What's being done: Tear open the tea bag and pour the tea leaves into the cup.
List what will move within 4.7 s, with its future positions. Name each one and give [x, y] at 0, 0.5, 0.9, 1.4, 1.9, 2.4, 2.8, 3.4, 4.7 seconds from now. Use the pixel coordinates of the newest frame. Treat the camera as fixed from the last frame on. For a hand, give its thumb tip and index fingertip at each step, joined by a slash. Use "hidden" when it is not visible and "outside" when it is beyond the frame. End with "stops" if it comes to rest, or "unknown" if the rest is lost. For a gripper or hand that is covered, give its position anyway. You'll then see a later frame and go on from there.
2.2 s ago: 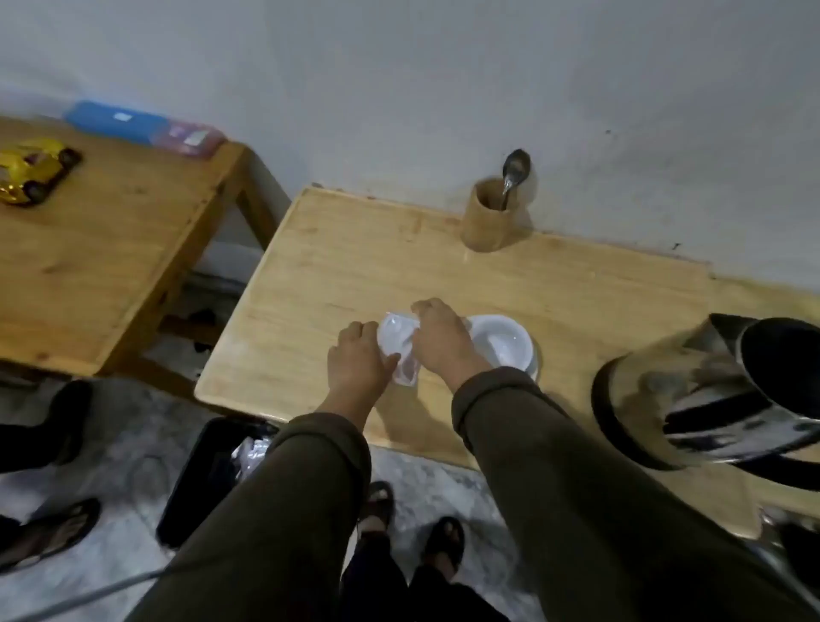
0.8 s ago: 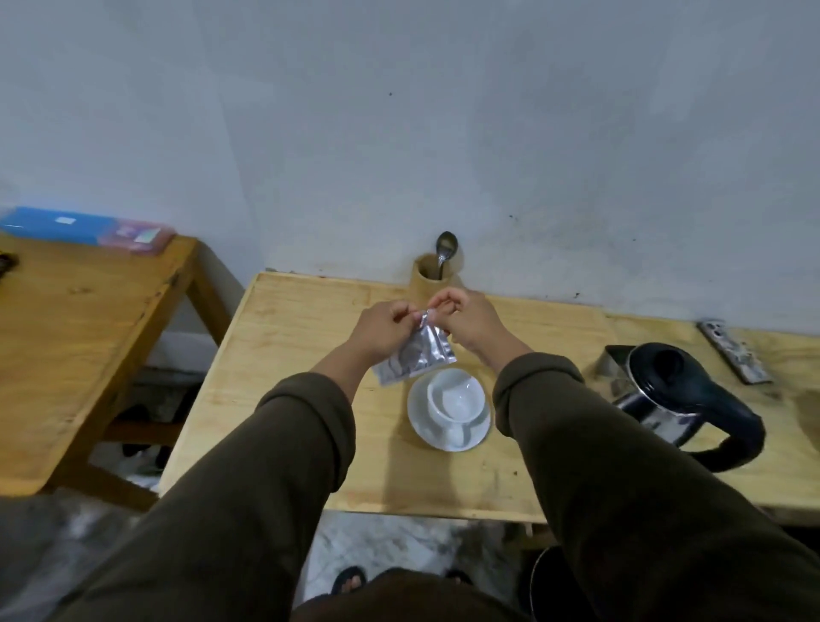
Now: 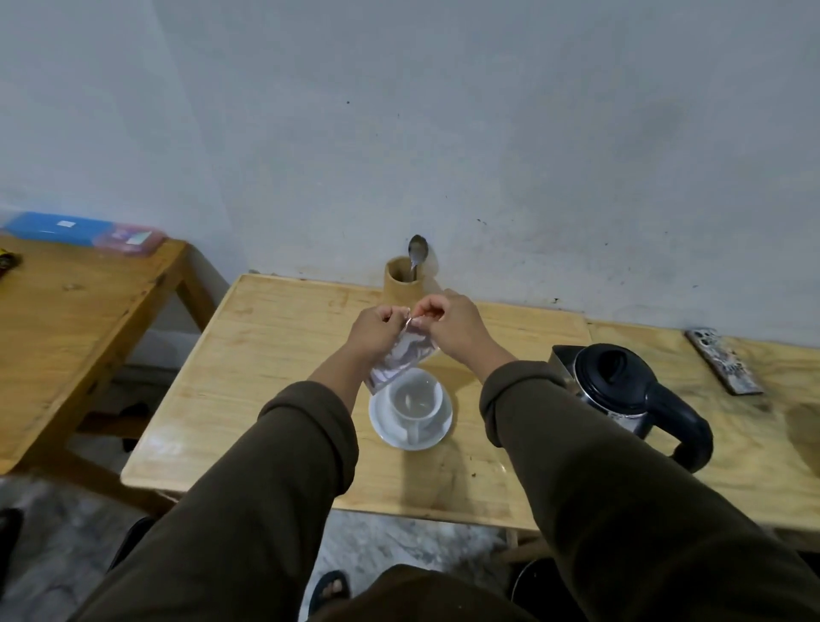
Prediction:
silver foil tea packet: [402, 355] [404, 368] [396, 388] [396, 399] [407, 402] [407, 388] [410, 374] [407, 371] [350, 375]
left hand: [405, 310]/[416, 325] [397, 329]/[409, 341] [388, 354]/[395, 359] [390, 369]/[392, 366] [394, 371]/[391, 383] [403, 356]/[397, 377] [386, 335]/[393, 365] [380, 319]/[395, 354] [326, 390]/[318, 376]
right hand: [416, 322]/[415, 319] [420, 358]/[419, 355] [422, 381]/[419, 381] [439, 386]/[433, 389] [410, 422]/[417, 396] [430, 392]/[429, 389] [435, 391]/[450, 399] [425, 384]/[444, 391] [352, 387]/[369, 365]

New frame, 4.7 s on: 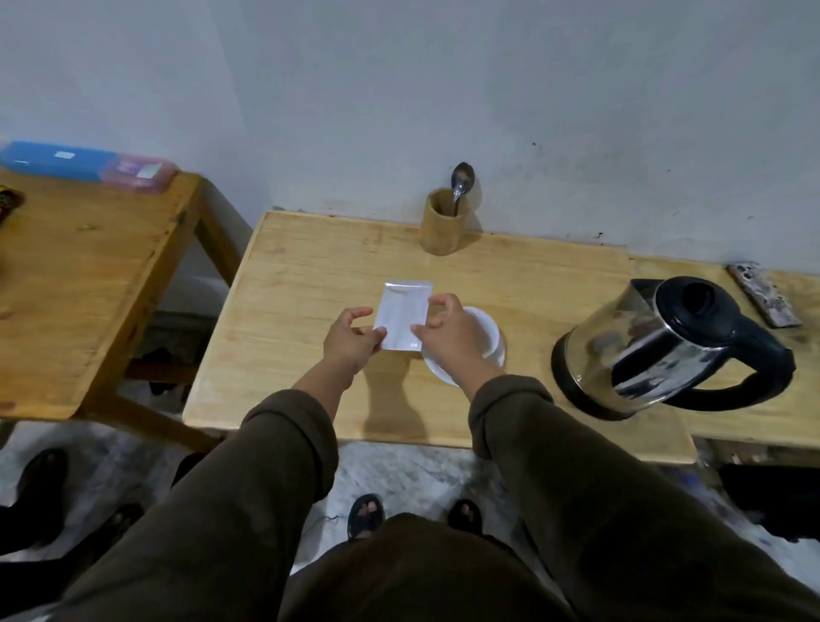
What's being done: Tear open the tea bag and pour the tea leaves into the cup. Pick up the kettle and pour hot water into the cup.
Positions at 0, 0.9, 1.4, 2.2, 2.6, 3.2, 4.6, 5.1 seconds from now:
silver foil tea packet: [402, 315] [387, 352] stops
steel electric kettle with black handle: [656, 348] [656, 348] [656, 348] [638, 342] [633, 340] [608, 332] [596, 318] [594, 317]
left hand: [382, 331]/[370, 317] [379, 369]/[375, 348] [471, 394]/[460, 385] [475, 376]/[457, 376] [474, 369]/[457, 377] [469, 367]/[455, 375] stops
right hand: [414, 326]/[427, 305] [408, 349]/[410, 335] [624, 346]/[627, 312] [743, 367]/[751, 352] [745, 362]/[748, 344] [711, 308]/[708, 287] [686, 259]/[663, 249] [683, 261]/[661, 251]

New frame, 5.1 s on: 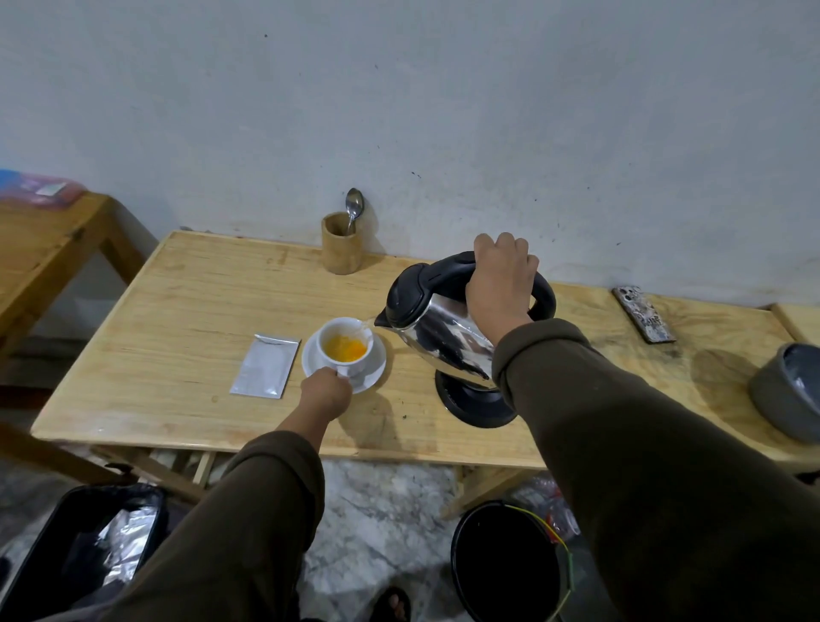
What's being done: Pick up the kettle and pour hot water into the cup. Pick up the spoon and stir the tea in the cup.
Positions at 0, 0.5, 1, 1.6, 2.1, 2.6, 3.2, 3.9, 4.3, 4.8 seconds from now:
steel electric kettle with black handle: [451, 322] [453, 321] [453, 323] [452, 325] [469, 334] [499, 344] [503, 349] [503, 353] [518, 339] [518, 339]
left hand: [338, 369]/[334, 380] [339, 370]/[333, 380] [340, 370]/[334, 381] [340, 371]/[335, 382] [340, 373]/[335, 381] [345, 378]/[337, 384] [346, 378]/[337, 383] [340, 375]/[336, 384] [332, 375]/[329, 377] [314, 365]/[311, 363]
right hand: [498, 263]/[484, 256] [498, 260]/[486, 253] [499, 262]/[487, 255] [497, 263]/[485, 253] [532, 300]/[534, 285] [560, 353]/[568, 337] [562, 371]/[574, 357] [557, 375]/[585, 360] [516, 347]/[552, 329] [381, 271]/[375, 277]

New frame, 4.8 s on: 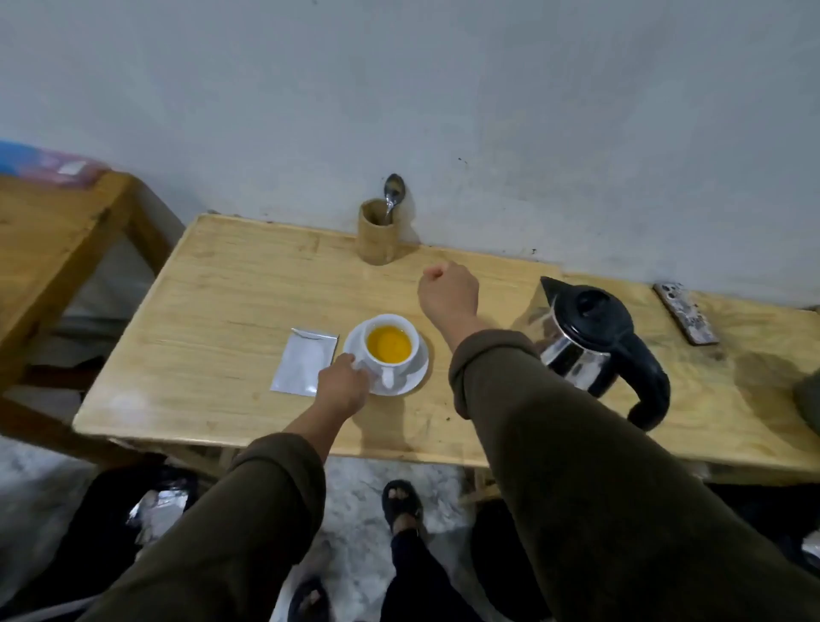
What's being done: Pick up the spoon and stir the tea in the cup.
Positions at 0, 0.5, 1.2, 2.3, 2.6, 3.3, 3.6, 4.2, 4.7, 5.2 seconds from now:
metal spoon: [391, 207] [394, 203] [386, 206] [419, 203] [413, 311] [404, 334] [406, 323] [406, 335] [398, 335] [397, 333]
left hand: [359, 366]/[353, 362] [377, 368]/[363, 361] [392, 378]/[366, 359] stops
right hand: [436, 271]/[427, 275] [403, 206]/[407, 179] [390, 207]/[403, 210] [416, 200]/[415, 205] [419, 310]/[411, 319] [418, 330]/[411, 328] [420, 310]/[412, 309] [415, 315]/[406, 321] [408, 317]/[399, 321] [407, 320]/[397, 322]

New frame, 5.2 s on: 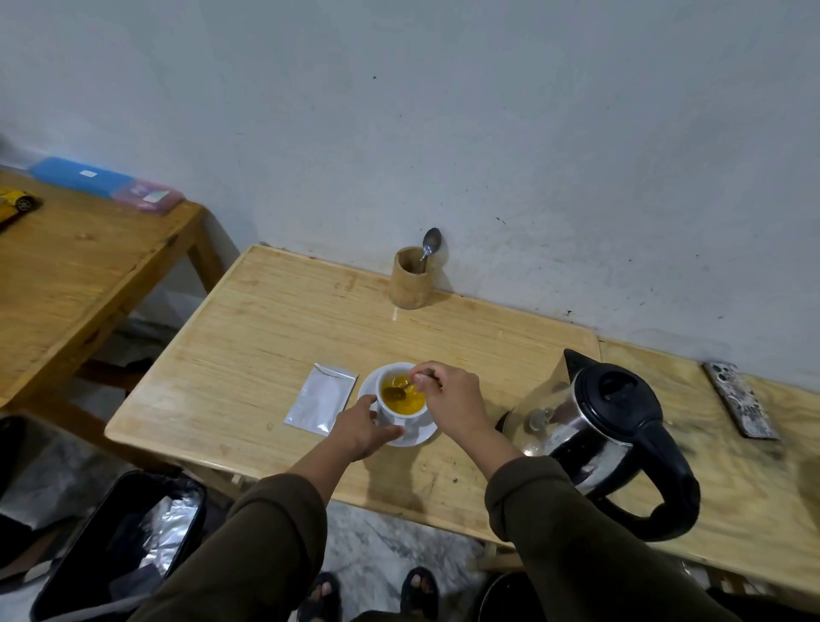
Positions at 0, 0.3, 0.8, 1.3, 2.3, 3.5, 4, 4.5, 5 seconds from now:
metal spoon: [413, 383] [420, 378] [421, 379] [417, 376] [419, 378] [456, 414] [471, 431] [456, 434] [456, 434]
right hand: [421, 374]/[412, 374] [429, 367]/[418, 367] [433, 368]/[420, 367] [429, 369]/[416, 369] [429, 367]/[417, 371] [487, 433]/[471, 429] [457, 466]/[461, 459] [451, 461]/[454, 471] [463, 459]/[466, 471]

